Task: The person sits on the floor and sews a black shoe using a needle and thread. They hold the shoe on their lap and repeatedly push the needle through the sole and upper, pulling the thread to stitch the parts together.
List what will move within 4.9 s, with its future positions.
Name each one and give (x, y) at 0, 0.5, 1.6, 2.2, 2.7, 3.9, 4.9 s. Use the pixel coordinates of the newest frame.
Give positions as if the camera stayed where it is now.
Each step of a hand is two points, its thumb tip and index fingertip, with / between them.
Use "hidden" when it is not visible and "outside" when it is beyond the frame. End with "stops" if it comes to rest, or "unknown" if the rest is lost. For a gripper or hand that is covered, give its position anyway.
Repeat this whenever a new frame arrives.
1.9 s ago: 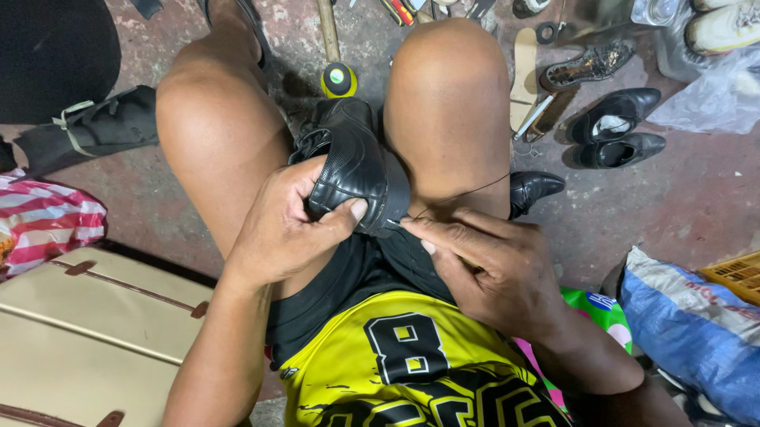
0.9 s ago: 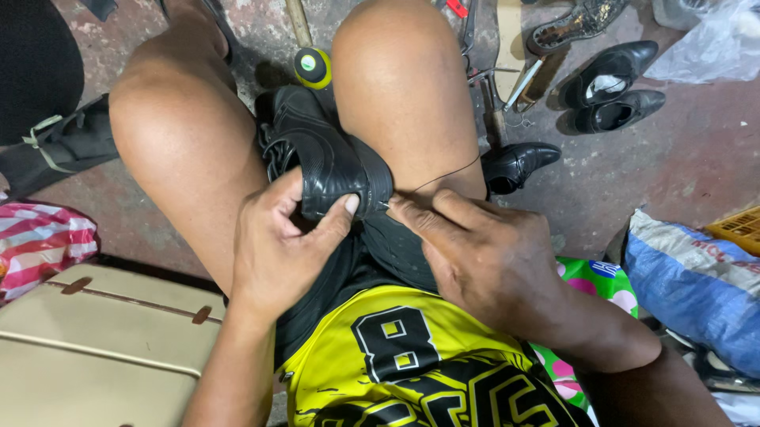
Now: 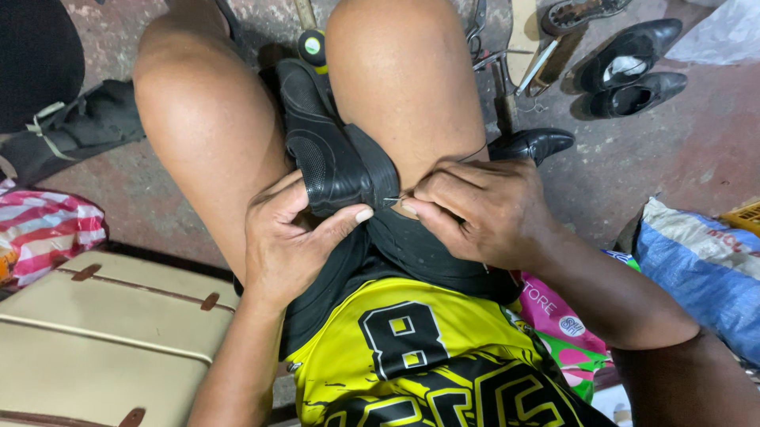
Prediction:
black leather dress shoe: (332, 147) (329, 140) (324, 138) (328, 140) (339, 146) (396, 209) (361, 176)
wooden-handled stitching awl: (404, 202) (395, 197) (384, 194) (396, 197) (405, 200) hidden hidden
left hand: (368, 210)/(356, 184) (367, 202)/(356, 178) (366, 201)/(351, 174) (369, 207)/(354, 179) (366, 209)/(362, 186) (362, 345)/(369, 325) (469, 224)/(498, 190)
right hand: (408, 205)/(425, 201) (395, 204)/(422, 203) (387, 199)/(404, 192) (394, 197)/(411, 193) (414, 213)/(413, 198) (588, 158)/(575, 149) (548, 171)/(546, 159)

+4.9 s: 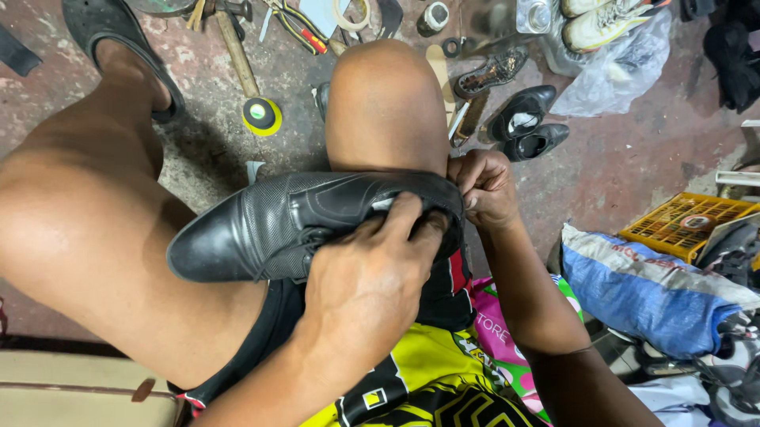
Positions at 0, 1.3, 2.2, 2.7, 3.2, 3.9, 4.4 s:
black leather dress shoe: (311, 219) (316, 227) (311, 225) (314, 229) (308, 220) (333, 201) (319, 204)
wooden-handled stitching awl: hidden hidden hidden hidden hidden (448, 215) (423, 230)
left hand: (414, 251)/(434, 220) (422, 242)/(438, 219) (421, 247)/(426, 234) (410, 280)/(434, 235) (395, 272)/(388, 257) (331, 297)/(323, 290) (315, 241)/(332, 236)
right hand: (470, 201)/(467, 191) (482, 186)/(472, 179) (479, 188)/(474, 182) (477, 194)/(471, 187) (464, 197)/(463, 190) (420, 227)/(428, 221) (398, 240)/(400, 231)

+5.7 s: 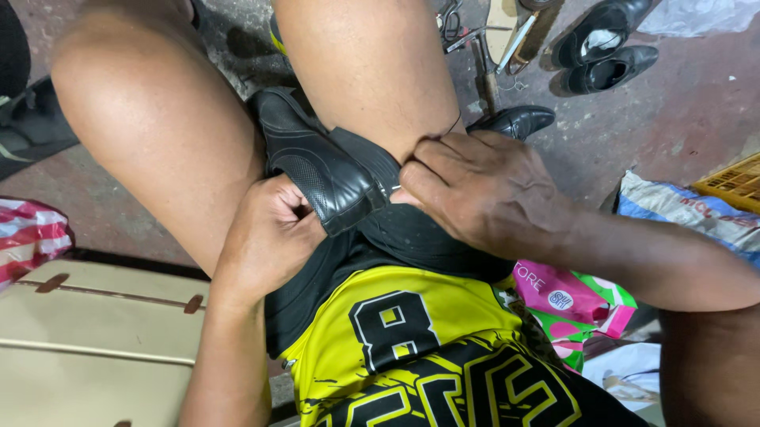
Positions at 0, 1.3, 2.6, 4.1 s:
black leather dress shoe: (318, 164) (316, 173) (316, 173) (345, 153)
wooden-handled stitching awl: (397, 189) (459, 204) (358, 234) (445, 169)
black thread: (452, 125) (427, 165) (434, 144) (416, 174)
left hand: (343, 209)/(356, 196) (303, 243)/(295, 214) (391, 243)/(328, 155) (347, 199)/(336, 192)
right hand: (398, 203)/(417, 182) (415, 231)/(479, 200) (368, 226)/(371, 214) (396, 205)/(383, 128)

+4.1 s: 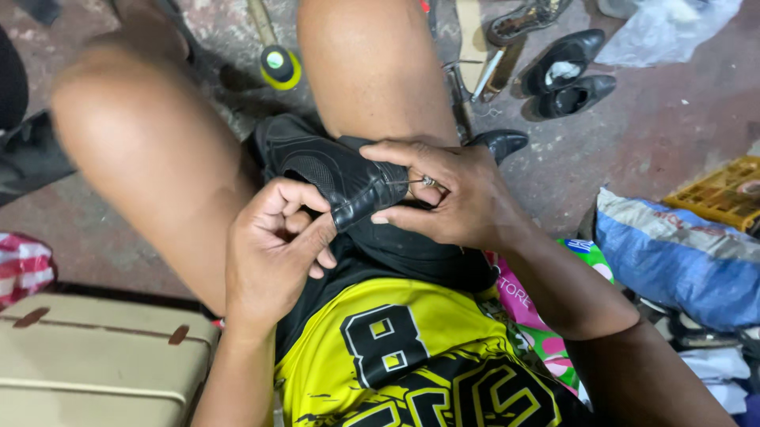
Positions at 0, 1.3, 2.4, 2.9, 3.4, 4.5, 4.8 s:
black leather dress shoe: (332, 170) (306, 183) (323, 191) (312, 190) (294, 207) (316, 173) (317, 176)
wooden-handled stitching awl: (427, 181) (462, 177) (418, 207) (401, 198) (332, 173) (501, 155) (465, 187)
black thread: (401, 187) hidden hidden (434, 132) stops
left hand: (337, 214)/(326, 208) (353, 221)/(337, 198) (317, 227)/(322, 190) (342, 222)/(339, 220) (333, 229)/(327, 240) (318, 204)/(321, 197) (332, 207)/(328, 199)
right hand: (384, 217)/(367, 146) (420, 208)/(410, 141) (405, 225)/(411, 210) (364, 212)/(381, 217) (296, 176)/(327, 178) (512, 113)/(469, 129) (450, 185)/(430, 165)

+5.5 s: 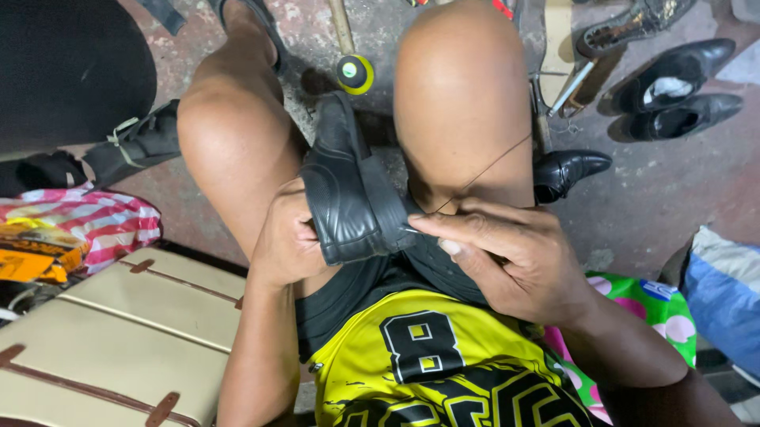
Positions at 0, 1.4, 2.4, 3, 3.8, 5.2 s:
black leather dress shoe: (348, 190) (348, 168) (363, 168) (364, 169) (359, 166) (364, 163)
wooden-handled stitching awl: (425, 234) (420, 216) (477, 201) (442, 207) (417, 211) (425, 200)
left hand: (365, 233)/(355, 216) (368, 219)/(362, 203) (382, 216)/(373, 201) (379, 225)/(372, 205) (371, 226)/(371, 202) (391, 205)/(384, 184)
right hand: (448, 243)/(421, 216) (459, 242)/(427, 206) (454, 205)/(453, 195) (443, 214)/(456, 207) (422, 208)/(446, 202) (431, 205)/(449, 202)

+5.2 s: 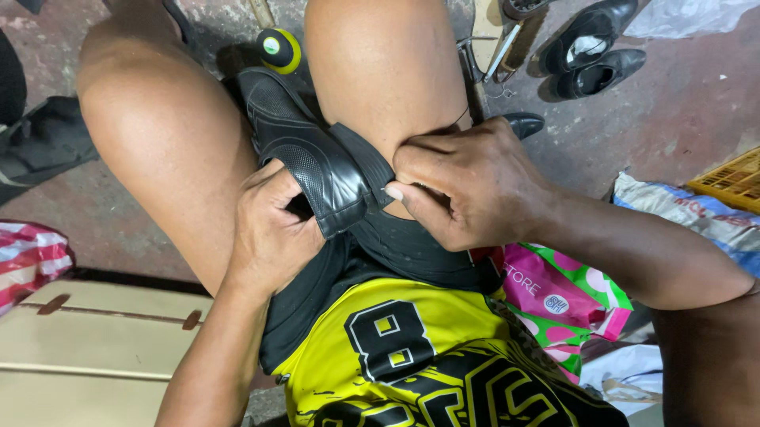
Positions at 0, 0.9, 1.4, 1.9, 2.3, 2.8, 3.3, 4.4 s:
black leather dress shoe: (315, 154) (328, 164) (299, 144) (293, 167) (294, 166) (298, 173) (298, 129) (307, 159)
wooden-handled stitching awl: (389, 187) hidden hidden hidden hidden hidden (470, 142) (399, 198)
left hand: (352, 197)/(340, 174) (358, 270)/(338, 257) (425, 286)/(428, 277) (424, 297)/(427, 283) (490, 253)/(497, 221) (498, 250)/(509, 214) (392, 195)/(378, 185) (328, 213)/(334, 203)
right hand: (396, 192)/(415, 186) (516, 148)/(513, 154) (525, 150)/(503, 149) (528, 152)/(506, 156) (519, 148)/(499, 151) (521, 141)/(495, 149) (456, 150)/(464, 156) (413, 210)/(418, 200)

